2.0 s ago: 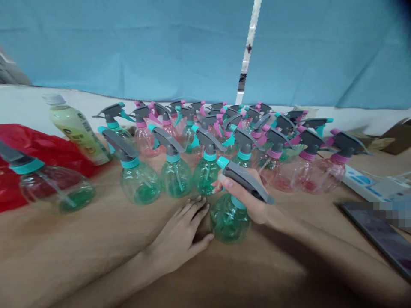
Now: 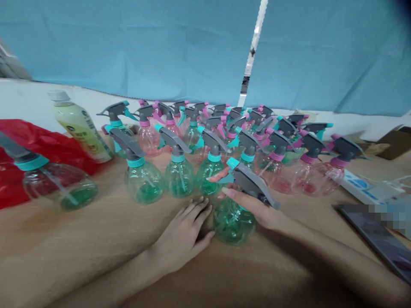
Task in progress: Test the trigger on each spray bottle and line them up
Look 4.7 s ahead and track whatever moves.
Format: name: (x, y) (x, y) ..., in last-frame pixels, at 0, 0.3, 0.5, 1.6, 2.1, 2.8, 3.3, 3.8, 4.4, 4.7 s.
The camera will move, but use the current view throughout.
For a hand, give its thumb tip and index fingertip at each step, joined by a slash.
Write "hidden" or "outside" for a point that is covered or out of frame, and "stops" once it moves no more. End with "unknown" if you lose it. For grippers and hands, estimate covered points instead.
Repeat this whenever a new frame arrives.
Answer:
right hand: (224, 191)/(217, 183) (225, 191)/(218, 183) (225, 191)/(220, 184) (226, 191)/(221, 187) (229, 184)/(226, 195) (224, 189)/(221, 184) stops

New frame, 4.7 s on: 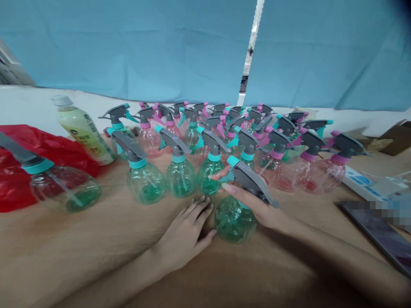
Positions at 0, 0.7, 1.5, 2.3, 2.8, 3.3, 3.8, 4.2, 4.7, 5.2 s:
right hand: (226, 188)/(221, 183) (227, 185)/(223, 190) (226, 190)/(222, 183) (227, 190)/(222, 185) (227, 190)/(222, 184) (228, 187)/(220, 184) (230, 186)/(228, 193) (230, 190)/(226, 194) (228, 189)/(223, 184) (229, 190)/(223, 184)

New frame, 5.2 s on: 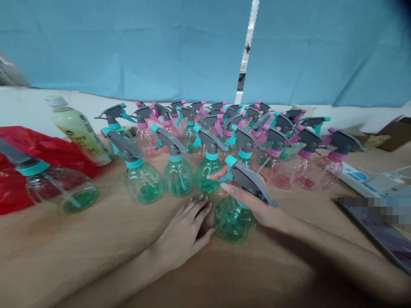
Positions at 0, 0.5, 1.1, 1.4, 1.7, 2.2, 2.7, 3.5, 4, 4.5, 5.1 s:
green spray bottle with grey and teal trigger head: (237, 210) (237, 209) (238, 209) (239, 209) (241, 208) (237, 209) (163, 236) (94, 209) (100, 179) stops
green spray bottle with grey and teal trigger head: (141, 175) (141, 175) (141, 175) (141, 175) (141, 175) (141, 175) (141, 175) (141, 175) (140, 176) (139, 186) (158, 243)
left hand: (213, 230)/(212, 205) (212, 230)/(212, 205) (212, 230)/(212, 205) (212, 228)/(213, 205) (212, 229)/(213, 205) (219, 247)/(219, 203) (183, 260)/(165, 215) (98, 230)/(74, 204) (102, 205)/(78, 181) (103, 196)/(81, 174) (154, 288)/(131, 231)
right hand: (225, 188)/(220, 183) (224, 187)/(220, 182) (225, 187)/(222, 188) (224, 188)/(225, 192) (227, 189)/(222, 188) (225, 189)/(216, 175) (135, 217)/(132, 203) (29, 222)/(57, 183) (117, 150)/(124, 133) (113, 156)/(114, 140) (121, 230)/(123, 200)

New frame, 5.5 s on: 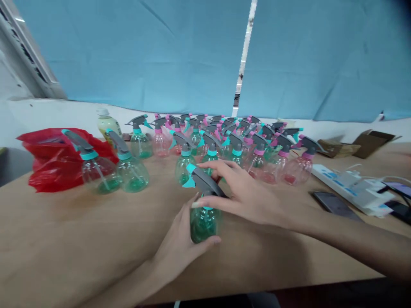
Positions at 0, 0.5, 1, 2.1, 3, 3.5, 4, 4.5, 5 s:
green spray bottle with grey and teal trigger head: (205, 213) (233, 207) (231, 197) (235, 188) stops
left hand: (214, 233)/(199, 194) (244, 229)/(231, 192) (223, 226)/(222, 190) (221, 222)/(218, 196) stops
right hand: (198, 204)/(197, 170) (229, 194)/(226, 174) (222, 172)/(219, 169) (228, 161)/(226, 168) (227, 164)/(222, 161) (227, 165)/(223, 161) (227, 164)/(223, 160) (228, 165)/(221, 158) (227, 163)/(226, 166)

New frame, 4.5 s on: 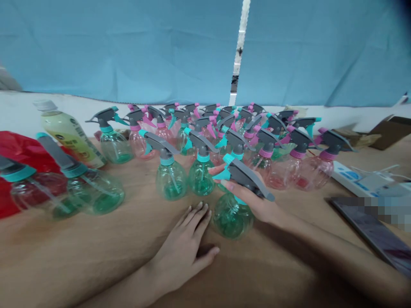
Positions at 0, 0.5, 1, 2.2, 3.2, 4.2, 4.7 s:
right hand: (224, 184)/(214, 171) (223, 181)/(222, 183) (224, 181)/(222, 184) (223, 185)/(218, 177) (224, 184)/(218, 178) (226, 182)/(227, 190) (226, 187)/(220, 180)

